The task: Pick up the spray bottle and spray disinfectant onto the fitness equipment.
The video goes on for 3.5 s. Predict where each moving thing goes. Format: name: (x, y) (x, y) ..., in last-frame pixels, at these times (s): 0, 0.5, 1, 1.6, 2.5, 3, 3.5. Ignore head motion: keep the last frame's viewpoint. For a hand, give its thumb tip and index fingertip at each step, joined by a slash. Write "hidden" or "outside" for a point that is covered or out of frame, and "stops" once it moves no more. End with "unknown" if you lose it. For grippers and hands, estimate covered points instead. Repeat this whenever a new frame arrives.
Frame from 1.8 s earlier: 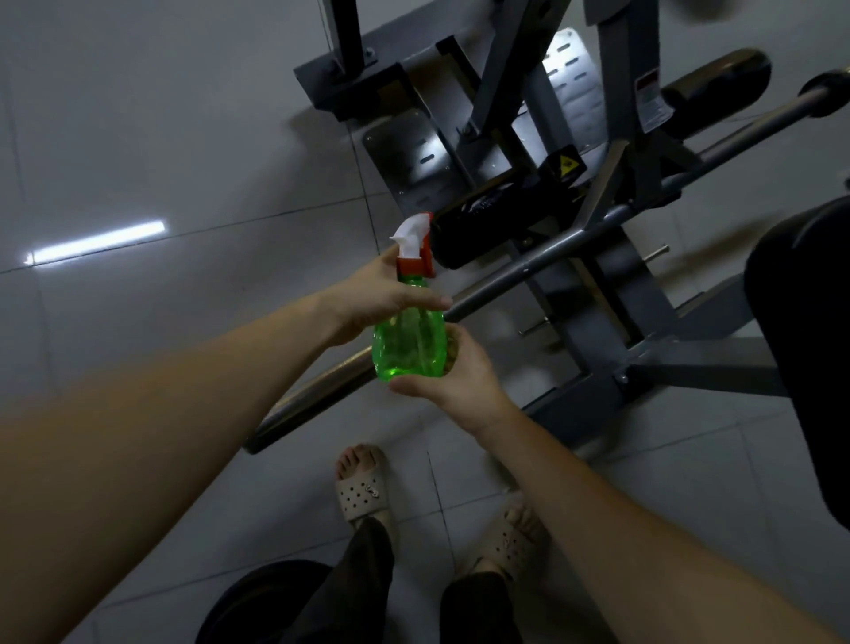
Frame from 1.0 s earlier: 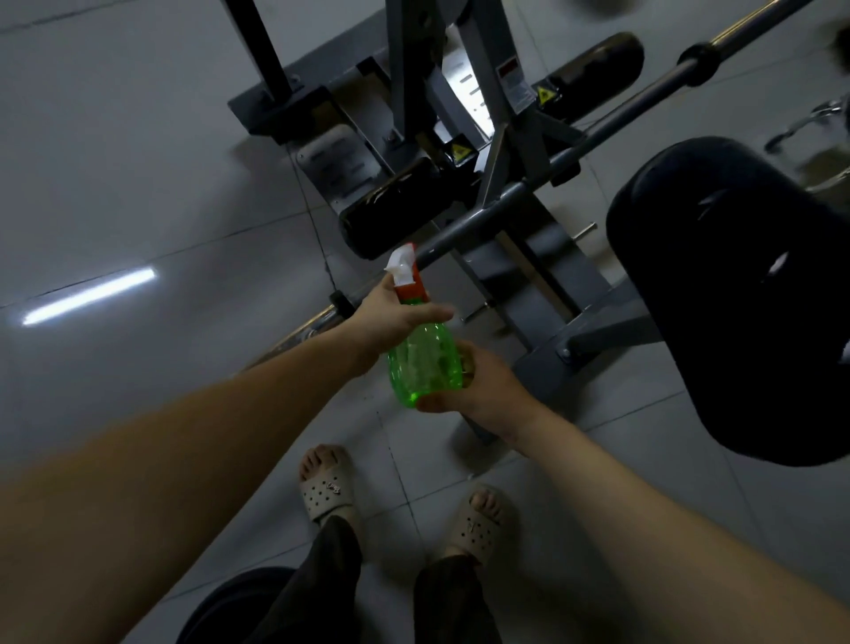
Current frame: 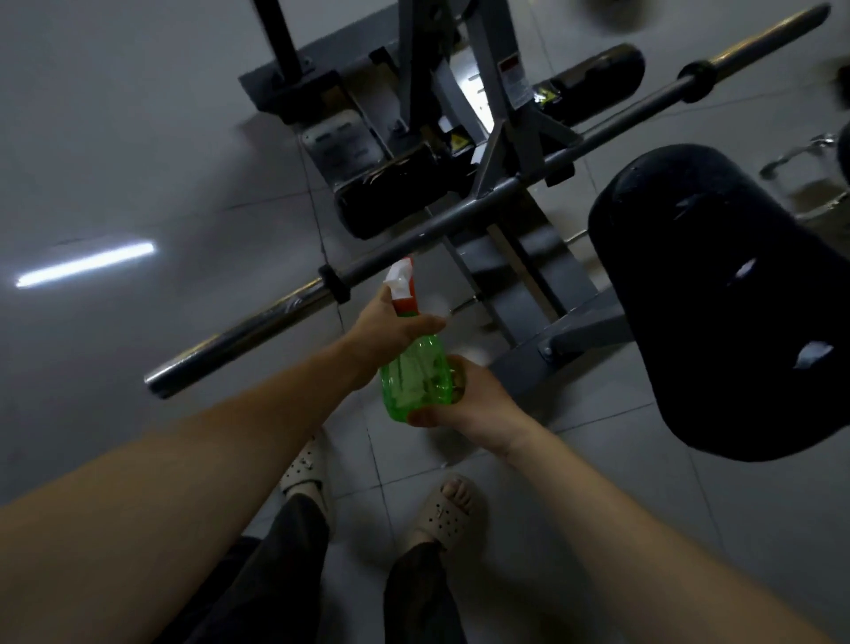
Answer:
green spray bottle with white and red nozzle: (413, 356) (344, 420) (234, 532) (113, 638) hidden hidden hidden
left hand: (445, 322)/(415, 297) (367, 375)/(333, 356) (248, 467)/(216, 437) (117, 567)/(83, 508) unknown
right hand: (408, 422)/(422, 369) (364, 491)/(361, 427) (255, 618)/(249, 549) outside/(154, 642) unknown

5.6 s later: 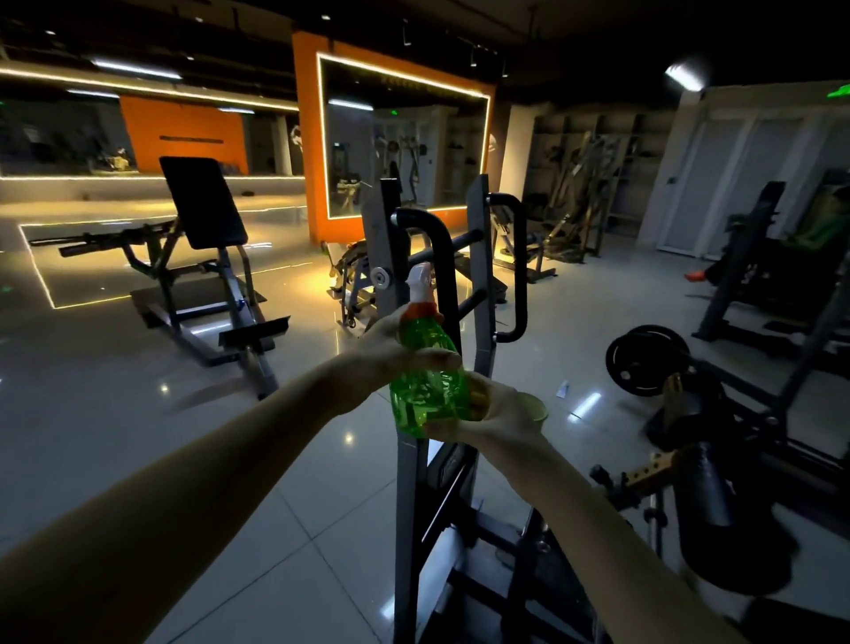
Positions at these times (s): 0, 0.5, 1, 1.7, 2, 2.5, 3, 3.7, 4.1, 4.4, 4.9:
green spray bottle with white and red nozzle: hidden hidden (493, 428) (492, 490) (492, 508) (490, 532) (451, 527) (390, 426) (382, 371) (385, 366) (336, 393)

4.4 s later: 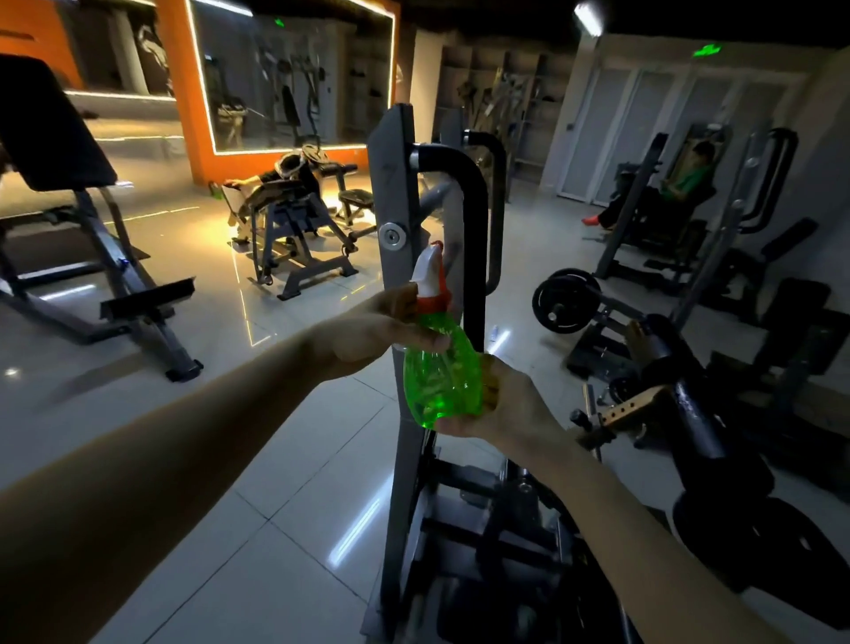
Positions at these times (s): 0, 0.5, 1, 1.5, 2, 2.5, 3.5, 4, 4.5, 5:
green spray bottle with white and red nozzle: (440, 352) (367, 388) (252, 452) (71, 431) (123, 313) (182, 310) (302, 273) (319, 254) (329, 242) (329, 237)
left hand: (440, 345)/(449, 311) (357, 387)/(391, 354) (209, 469)/(260, 454) (11, 438)/(89, 429) (71, 341)/(145, 324) (131, 320)/(204, 319) (269, 280)/(301, 276) (290, 262)/(317, 255) (298, 250)/(331, 244) (299, 245)/(331, 240)
right hand: (441, 429)/(448, 374) (335, 451)/(381, 402) (188, 501)/(253, 468) (34, 457)/(90, 449) (84, 315)/(132, 329) (195, 278)/(231, 288) (326, 262)/(325, 267) (339, 238)/(348, 246) (336, 228)/(356, 239) (329, 223)/(363, 231)

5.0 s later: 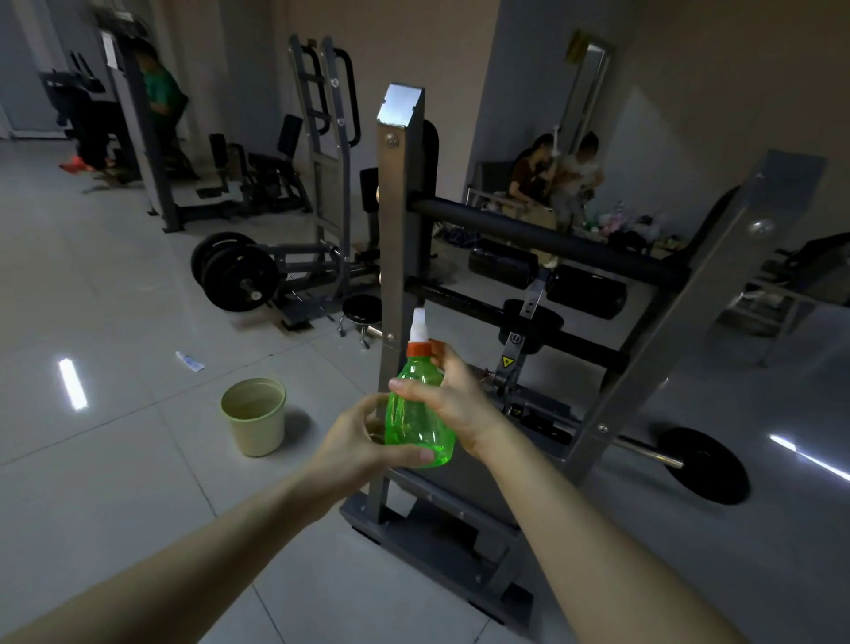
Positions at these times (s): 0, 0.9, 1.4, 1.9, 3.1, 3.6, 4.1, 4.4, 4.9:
green spray bottle with white and red nozzle: (420, 401) (549, 400) (579, 377) (481, 349) (347, 346) (284, 312) (270, 285) (260, 269) (293, 274)
left hand: (431, 461)/(414, 402) (544, 462)/(540, 400) (579, 448)/(573, 397) (481, 418)/(483, 378) (335, 399)/(346, 364) (268, 341)/(284, 319) (247, 307)/(268, 292) (230, 281)/(262, 276) (264, 283)/(288, 280)
right hand: (389, 384)/(411, 348) (525, 366)/(550, 350) (550, 346)/(575, 327) (454, 316)/(479, 300) (326, 314)/(360, 302) (272, 287)/(308, 285) (260, 260)/(300, 267) (260, 248)/(290, 258) (303, 257)/(320, 264)

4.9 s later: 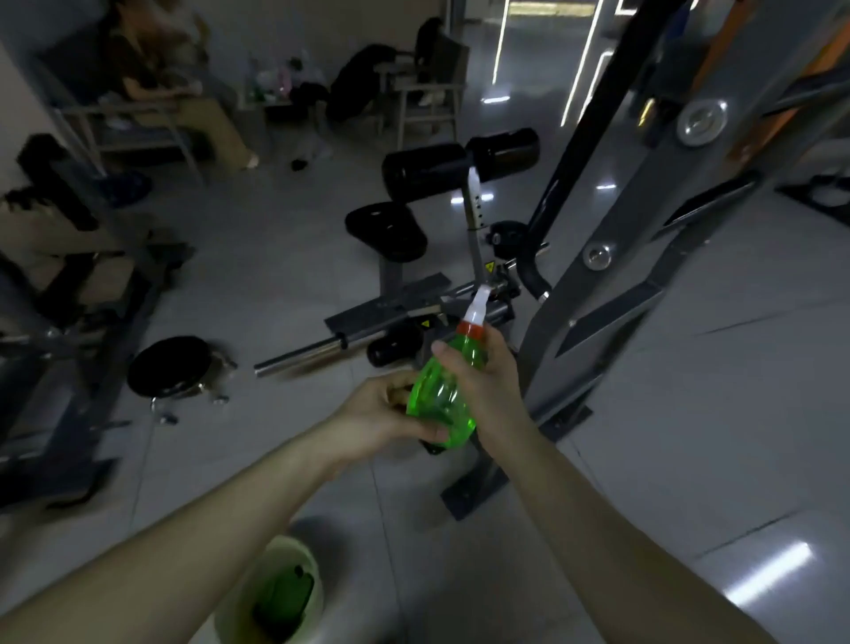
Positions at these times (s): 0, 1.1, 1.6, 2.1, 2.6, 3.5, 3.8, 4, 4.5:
green spray bottle with white and red nozzle: (449, 381) (409, 286) (425, 188) (465, 138) (367, 238) (382, 270) (376, 254) (370, 246) (360, 199)
left hand: (438, 442)/(440, 398) (373, 362)/(402, 302) (385, 273)/(418, 219) (413, 217)/(462, 166) (329, 295)/(369, 254) (353, 296)/(379, 274) (337, 284)/(363, 260) (329, 253)/(367, 249) (328, 208)/(363, 212)
right hand: (430, 347)/(454, 330) (393, 236)/(443, 218) (388, 109)/(476, 100) (463, 52)/(534, 30) (364, 173)/(420, 169) (378, 237)/(419, 233) (369, 226)/(430, 230) (373, 228)/(414, 231) (365, 170)/(406, 180)

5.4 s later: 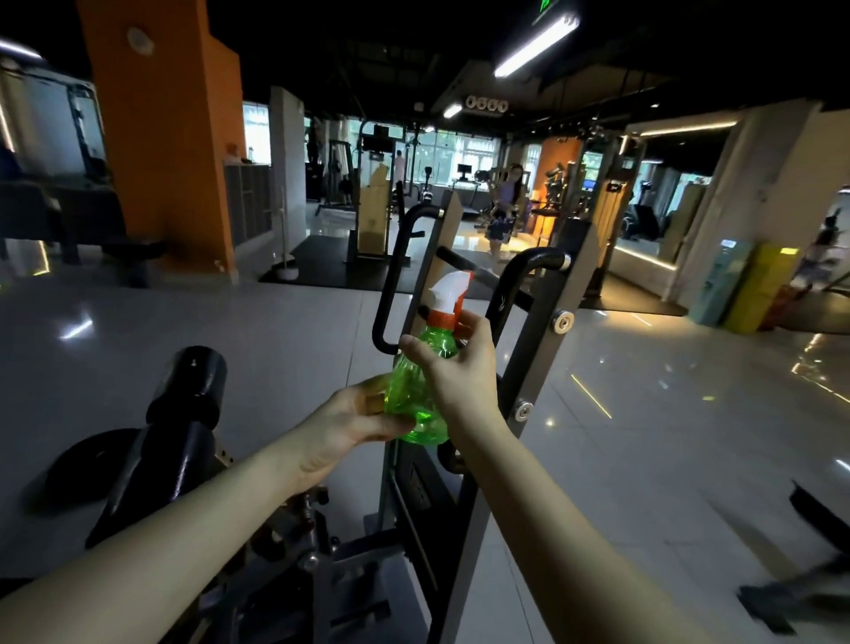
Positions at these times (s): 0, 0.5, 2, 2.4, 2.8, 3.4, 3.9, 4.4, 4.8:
green spray bottle with white and red nozzle: (425, 372) (289, 472) (228, 617) (282, 642) outside outside outside outside outside
left hand: (411, 423)/(421, 390) (279, 540)/(287, 484) outside/(231, 612) outside/(277, 636) outside outside outside outside outside
right hand: (400, 334)/(450, 309) (259, 442)/(302, 400) (194, 601)/(201, 552) (248, 631)/(242, 582) outside/(153, 618) outside outside outside outside

